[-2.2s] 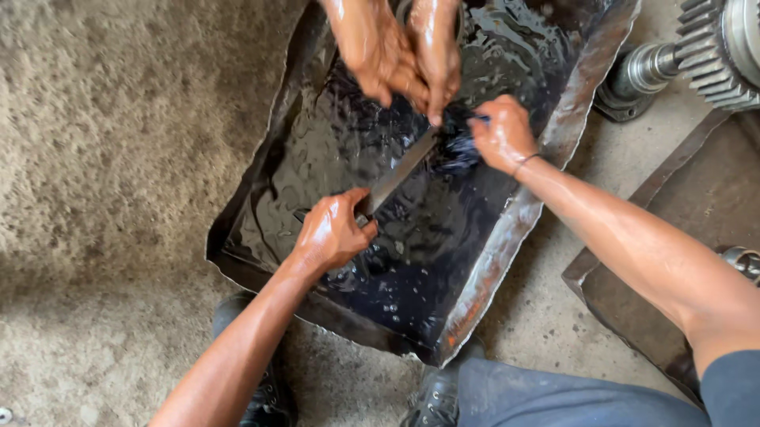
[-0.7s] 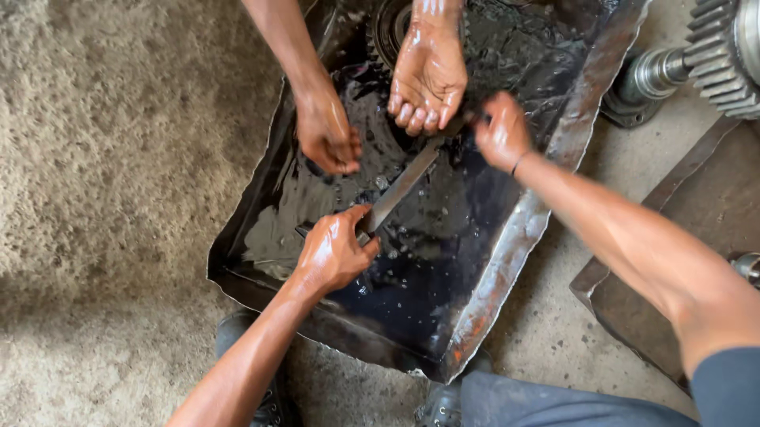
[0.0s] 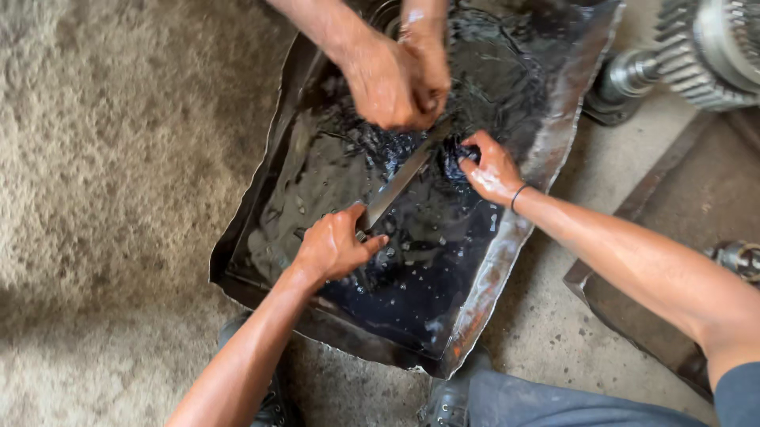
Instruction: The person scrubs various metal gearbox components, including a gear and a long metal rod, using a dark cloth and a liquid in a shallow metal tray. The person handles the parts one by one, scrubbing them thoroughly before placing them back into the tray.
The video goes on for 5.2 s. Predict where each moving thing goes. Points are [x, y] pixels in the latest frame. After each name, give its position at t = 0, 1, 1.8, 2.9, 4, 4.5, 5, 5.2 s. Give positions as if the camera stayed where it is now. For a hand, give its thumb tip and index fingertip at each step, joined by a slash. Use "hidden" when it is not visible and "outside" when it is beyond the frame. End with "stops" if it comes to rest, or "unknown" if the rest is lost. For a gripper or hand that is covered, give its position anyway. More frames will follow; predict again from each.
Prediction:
long metal rod with shift fork: [389, 193] [394, 212] [389, 214] [390, 212] [397, 226] stops
dark blue scrubbing cloth: [461, 158] [459, 179] [449, 148] [443, 146] [454, 137] [465, 174] [433, 166] [425, 159]
left hand: [380, 239]/[360, 227] [356, 246]/[355, 244] [354, 246]/[353, 244] [377, 246]/[359, 244] [375, 256]/[363, 243] [367, 260]/[360, 245] [369, 261]/[364, 241] [366, 265]/[361, 248]
right hand: [464, 159]/[467, 144] [459, 178]/[461, 161] [451, 154]/[452, 138] [452, 151]/[447, 124] [453, 141]/[454, 123] [474, 181]/[475, 151] [437, 173]/[435, 155] [426, 157]/[433, 149]

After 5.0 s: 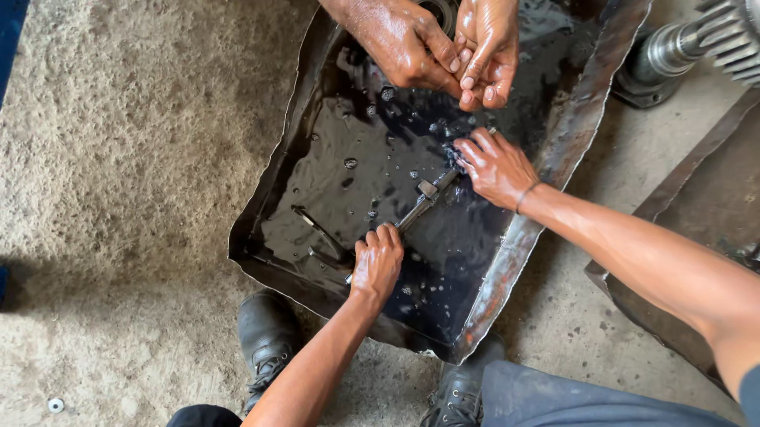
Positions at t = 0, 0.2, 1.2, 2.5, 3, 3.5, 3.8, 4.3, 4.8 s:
dark blue scrubbing cloth: [457, 154] [448, 147] [477, 180] [447, 177] [448, 186] [452, 196] [454, 202] [423, 180] [418, 195]
right hand: [462, 162]/[460, 144] [450, 145]/[458, 137] [480, 175]/[492, 157] [460, 194]/[443, 174] [451, 204]/[444, 178] [477, 192]/[471, 157] [467, 222]/[451, 192] [442, 197]/[428, 187] [437, 212]/[424, 201]

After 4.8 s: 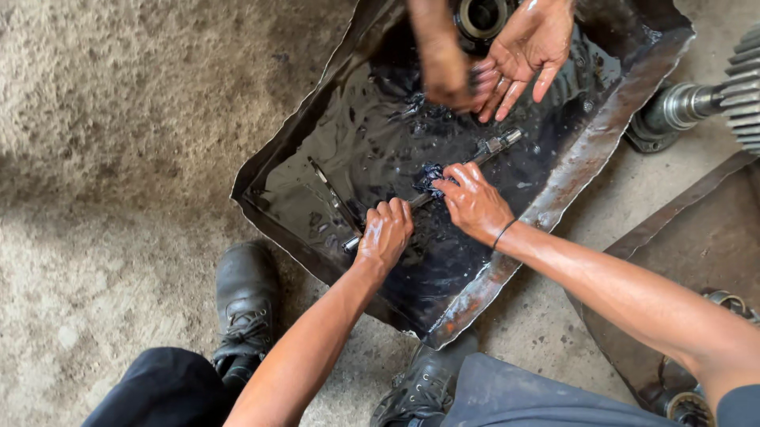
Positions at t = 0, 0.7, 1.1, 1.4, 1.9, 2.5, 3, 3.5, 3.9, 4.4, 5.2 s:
long metal rod with shift fork: [424, 197] [422, 196] [432, 199] [445, 195] [442, 190] [433, 194] stops
dark blue scrubbing cloth: [432, 179] [430, 183] [439, 179] [387, 211] [428, 182] [473, 179] [461, 196] [457, 182] [461, 175] [478, 169] [454, 199]
left hand: [397, 218]/[396, 210] [401, 222]/[396, 210] [391, 192]/[376, 188] [393, 190]/[382, 190] [387, 186]/[377, 187] [385, 184]/[375, 186] stops
right hand: [448, 199]/[437, 186] [445, 200]/[437, 187] [444, 202]/[439, 188] [388, 243]/[381, 228] [421, 214]/[415, 206] [500, 183]/[493, 170] [469, 192]/[464, 179] [452, 193]/[458, 170] [463, 177]/[462, 166] [477, 176]/[468, 161] [469, 208]/[458, 198]

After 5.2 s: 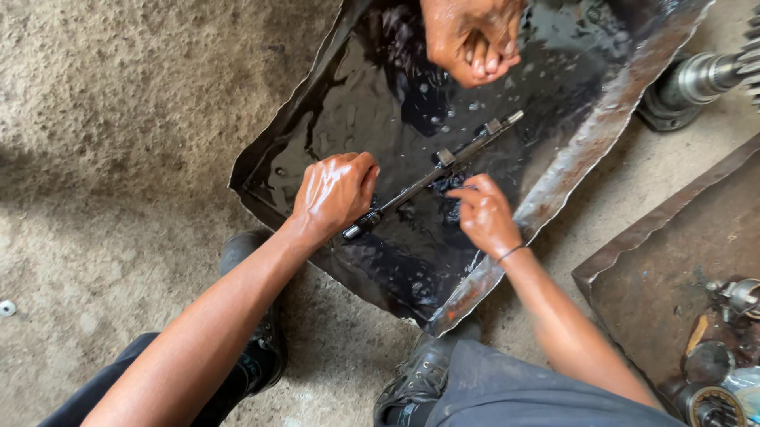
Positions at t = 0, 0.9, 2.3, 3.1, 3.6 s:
dark blue scrubbing cloth: [456, 190] [509, 128] [416, 188] [376, 229] [377, 222]
right hand: [471, 199]/[461, 189] [516, 140]/[510, 114] [437, 199]/[426, 184] [376, 240]/[376, 224] [375, 239]/[377, 212]

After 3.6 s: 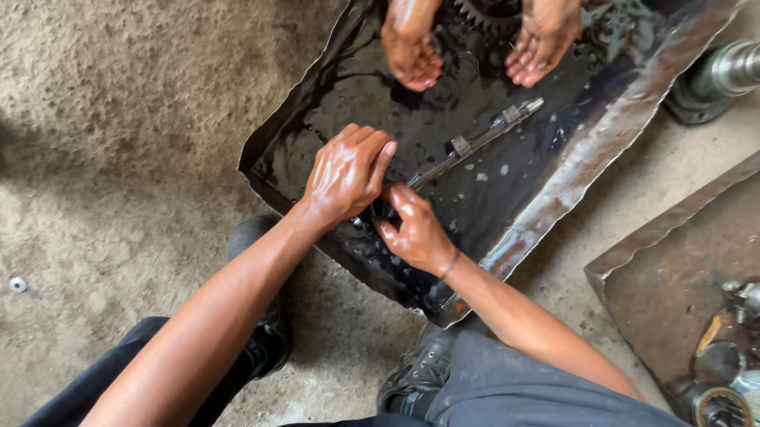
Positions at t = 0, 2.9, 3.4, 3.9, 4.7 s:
long metal rod with shift fork: [442, 167] [466, 185] [442, 174] [419, 164] [450, 159]
dark blue scrubbing cloth: [384, 204] [452, 225] [430, 203] [468, 181] [429, 200]
left hand: [392, 145]/[382, 148] [431, 151]/[414, 159] unknown
right hand: [381, 221]/[383, 193] [466, 250]/[477, 222] [447, 226]/[454, 199] [441, 202]/[460, 170] [437, 208]/[439, 184]

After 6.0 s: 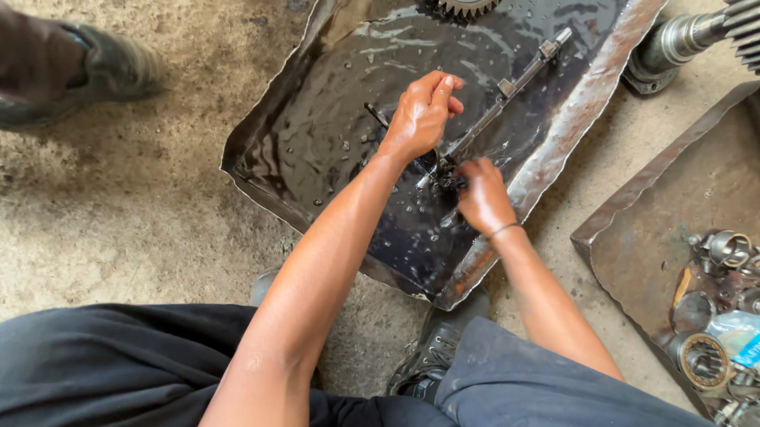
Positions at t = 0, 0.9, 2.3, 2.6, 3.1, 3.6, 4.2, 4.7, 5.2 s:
dark blue scrubbing cloth: [451, 178] [437, 159] [446, 161] [441, 153] [467, 158] [457, 180] [420, 172] [412, 177] [415, 176]
left hand: [450, 79]/[457, 87] [441, 73]/[450, 77] [432, 69]/[446, 76] [429, 72]/[444, 79] [431, 69]/[446, 78] [444, 70]/[455, 82] [462, 103]/[461, 110] [460, 95]/[457, 105] [454, 96]/[451, 103]
right hand: [463, 187]/[460, 165] [451, 155]/[442, 139] [452, 167]/[440, 148] [450, 160]/[437, 140] [496, 151]/[486, 135] [460, 184]/[471, 162] [420, 191]/[417, 181] [423, 185]/[424, 172] [425, 191]/[426, 177]

